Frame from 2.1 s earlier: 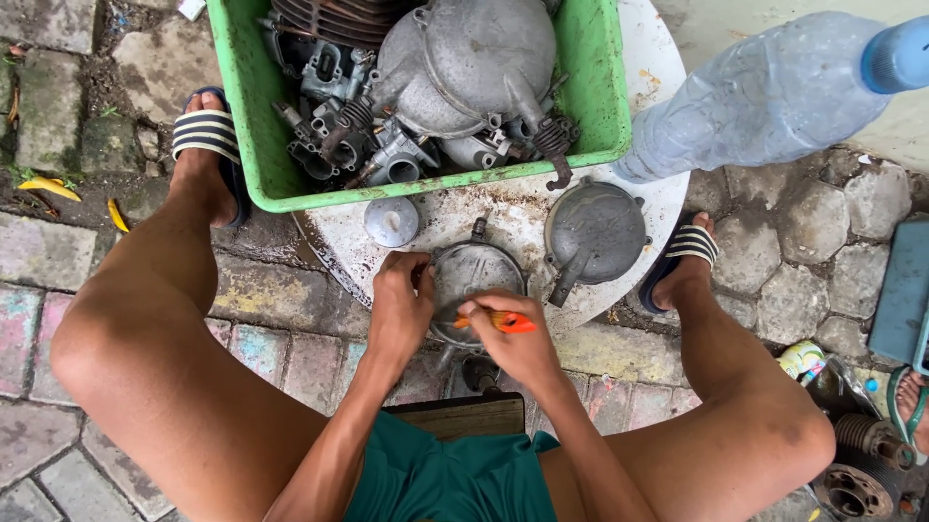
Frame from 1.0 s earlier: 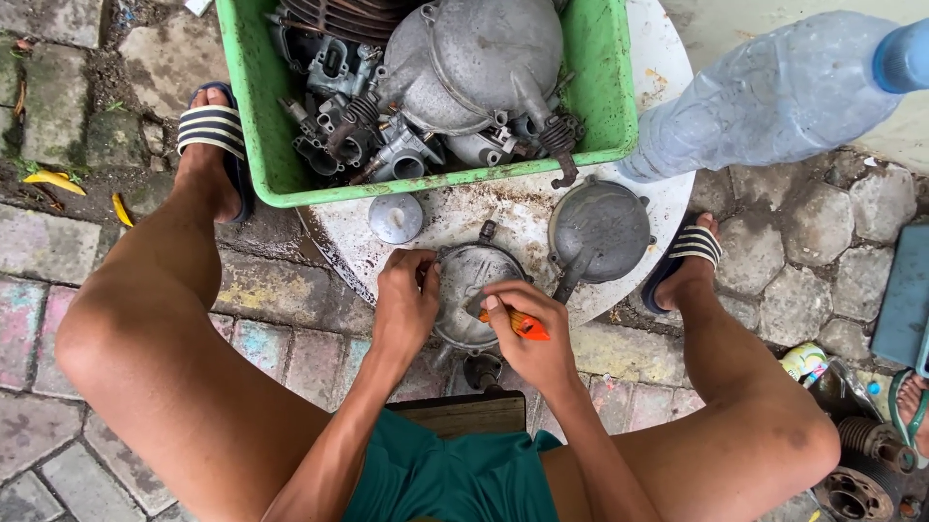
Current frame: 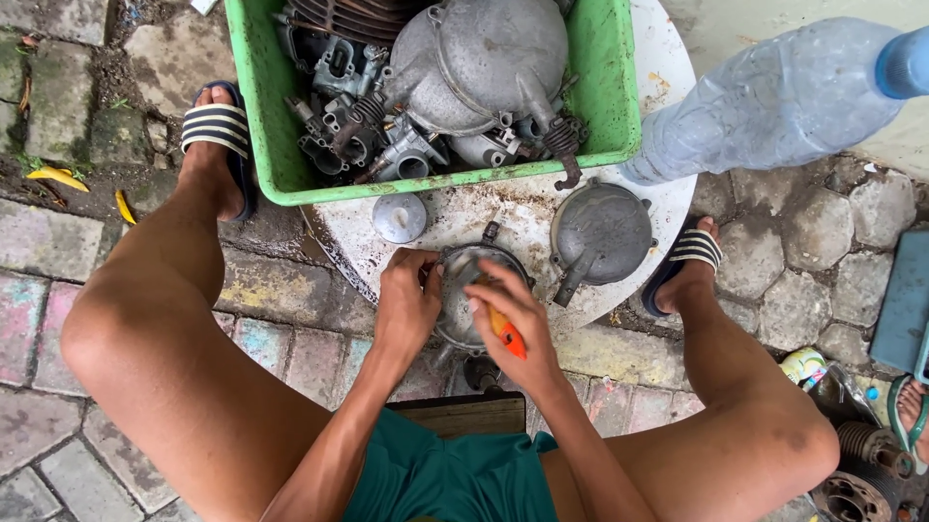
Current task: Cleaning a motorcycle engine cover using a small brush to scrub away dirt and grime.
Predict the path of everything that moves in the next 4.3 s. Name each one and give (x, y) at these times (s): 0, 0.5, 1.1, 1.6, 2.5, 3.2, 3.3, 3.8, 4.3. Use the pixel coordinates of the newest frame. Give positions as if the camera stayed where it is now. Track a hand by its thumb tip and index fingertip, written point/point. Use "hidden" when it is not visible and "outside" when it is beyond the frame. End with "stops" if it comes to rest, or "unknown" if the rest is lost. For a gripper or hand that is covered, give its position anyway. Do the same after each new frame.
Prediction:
small brush with orange-tipped handle: (496, 319) (497, 316) (493, 324) (503, 339) (517, 365) (549, 350) (547, 349) (540, 334) (546, 332)
left hand: (440, 270)/(443, 263) (435, 270)/(441, 262) (435, 273)/(441, 264) (442, 282)/(448, 270) (438, 282)/(446, 269) (466, 324)/(433, 331) (470, 328)/(434, 336) (453, 317)/(441, 357) (461, 303)/(461, 343)
right hand: (476, 303)/(467, 293) (475, 305)/(470, 284) (472, 322)/(464, 315) (486, 335)/(475, 337) (496, 346)/(488, 362) (524, 337)/(520, 335) (525, 339)/(516, 330) (520, 330)/(519, 312) (520, 333)/(520, 310)

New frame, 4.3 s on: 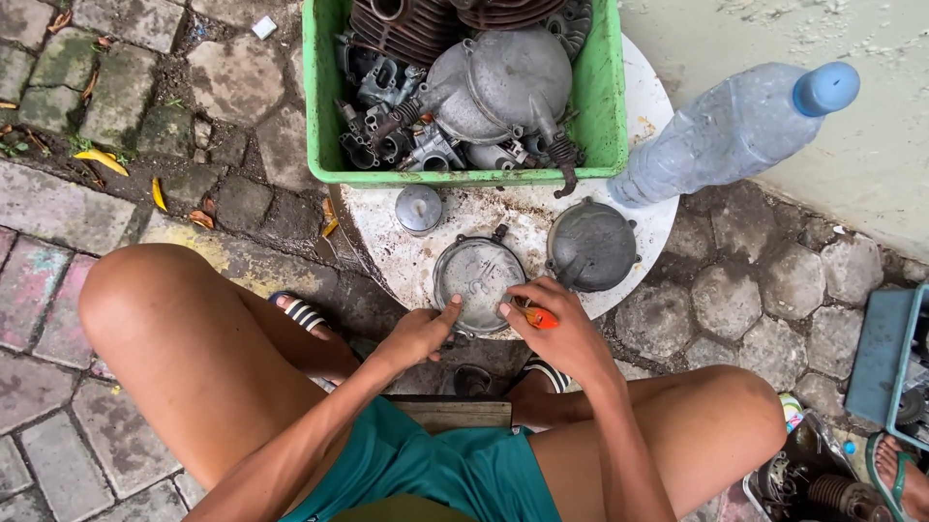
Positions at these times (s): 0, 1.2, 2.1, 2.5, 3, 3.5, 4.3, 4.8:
round gray metal engine cover: (479, 284) (485, 256) stops
small brush with orange-tipped handle: (531, 312) (535, 271) (527, 295) (527, 289) (533, 283) (540, 274) (535, 287) (542, 280)
left hand: (457, 292)/(452, 336) (464, 292)/(443, 293) (475, 301)/(445, 278) (471, 310)/(441, 274) (473, 313)/(447, 270) (474, 305)/(447, 271) (478, 296)/(447, 272) (480, 300)/(451, 270)
right hand: (509, 308)/(510, 294) (521, 265)/(520, 245) (517, 288)/(508, 270) (511, 281)/(502, 270) (521, 275)/(510, 270) (527, 269)/(520, 254) (522, 271)/(522, 244) (532, 269)/(530, 246)

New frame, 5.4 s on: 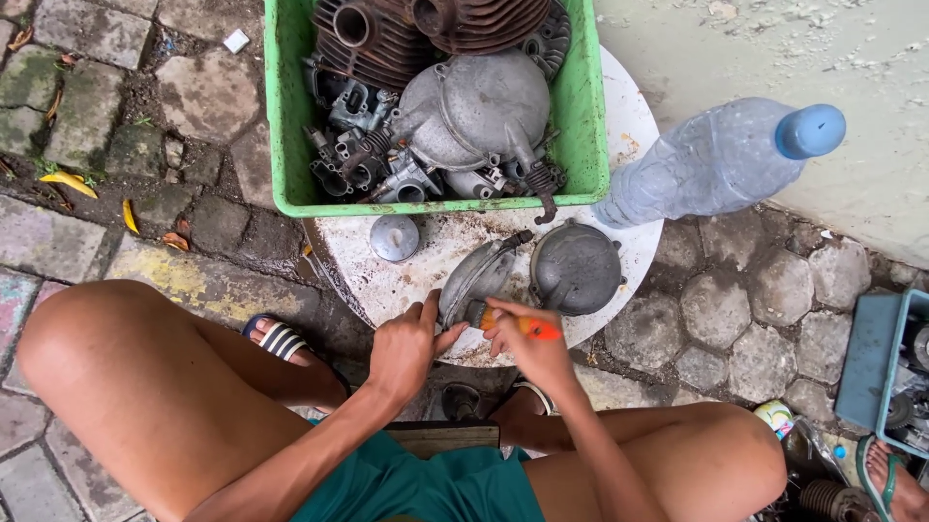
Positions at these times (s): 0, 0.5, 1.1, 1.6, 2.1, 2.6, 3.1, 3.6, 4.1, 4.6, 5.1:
right hand: (499, 318)/(488, 302) (498, 317)/(486, 301) (519, 304)/(507, 289) (499, 315)/(491, 298) (504, 303)/(504, 273) (500, 311)/(497, 287) (503, 313)/(499, 292) (503, 304)/(501, 275) (506, 299)/(506, 272) (508, 303)/(507, 275) (503, 309)/(500, 280)

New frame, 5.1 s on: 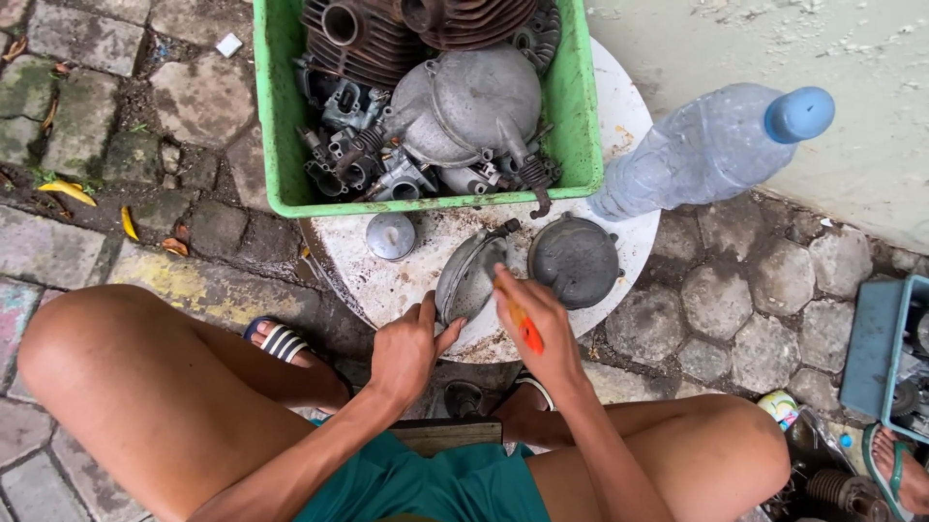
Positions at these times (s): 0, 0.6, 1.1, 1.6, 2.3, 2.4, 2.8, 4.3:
right hand: (500, 304)/(497, 275) (510, 293)/(507, 268) (506, 300)/(503, 275) (499, 311)/(485, 292) (505, 297)/(499, 276) (501, 302)/(490, 287) (503, 310)/(487, 296) (503, 308)/(493, 295)

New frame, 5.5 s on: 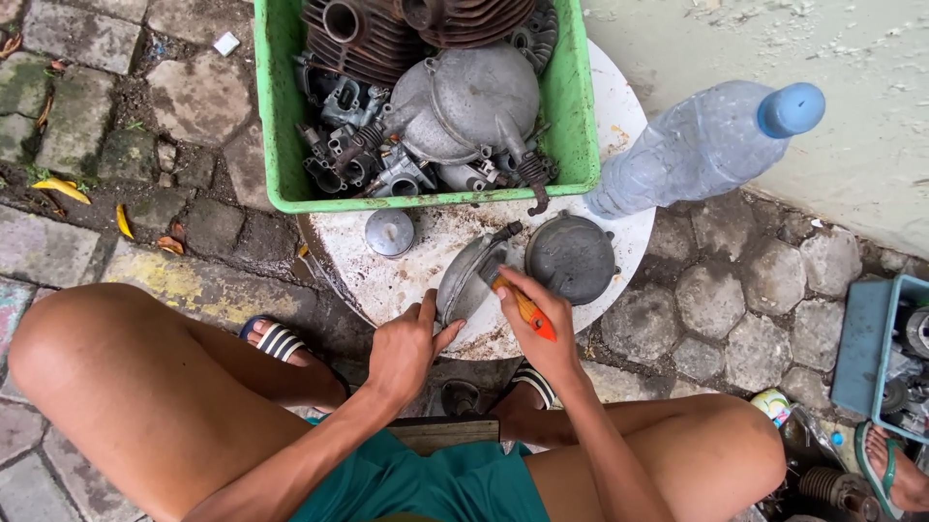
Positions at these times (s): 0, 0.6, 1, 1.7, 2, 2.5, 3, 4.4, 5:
small brush with orange-tipped handle: (520, 302) (516, 310) (510, 312) (510, 300) (494, 324) (500, 313) (507, 310) (507, 294) (508, 287)
right hand: (502, 295)/(500, 271) (499, 299)/(495, 282) (495, 308)/(483, 292) (497, 296)/(503, 268) (479, 328)/(472, 306) (486, 310)/(478, 286) (494, 305)/(479, 303) (491, 286)/(495, 257) (510, 282)/(494, 284)

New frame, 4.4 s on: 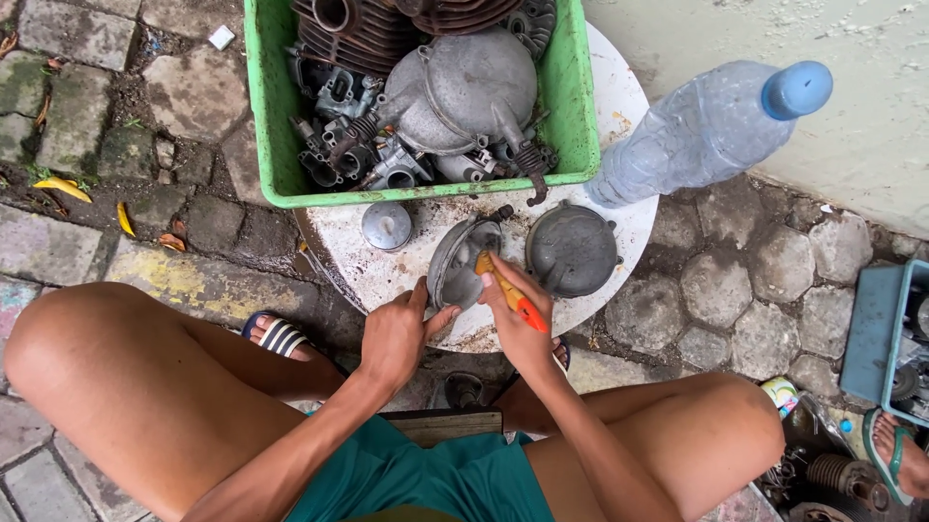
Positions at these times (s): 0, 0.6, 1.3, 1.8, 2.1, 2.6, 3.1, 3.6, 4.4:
round gray metal engine cover: (464, 264) (467, 266) (455, 268) (458, 269) (467, 269) (455, 265) (451, 267) (437, 252) (426, 245)
small brush with orange-tipped handle: (505, 287) (506, 279) (547, 260) (575, 269) (549, 286) (493, 318) (508, 289) (477, 295) (450, 293)
left hand: (458, 314)/(423, 284) (459, 317)/(425, 293) (438, 303)/(433, 330) (433, 284)/(437, 325) (435, 289)/(453, 321) (427, 290)/(441, 319) (423, 288)/(440, 318) (397, 262)/(439, 313) (375, 261)/(407, 304)
right hand: (488, 279)/(492, 249) (509, 274)/(492, 276) (547, 255)/(539, 235) (577, 266)/(569, 245) (537, 286)/(548, 253) (486, 328)/(484, 304) (501, 292)/(500, 262) (470, 300)/(466, 267) (442, 298)/(435, 263)

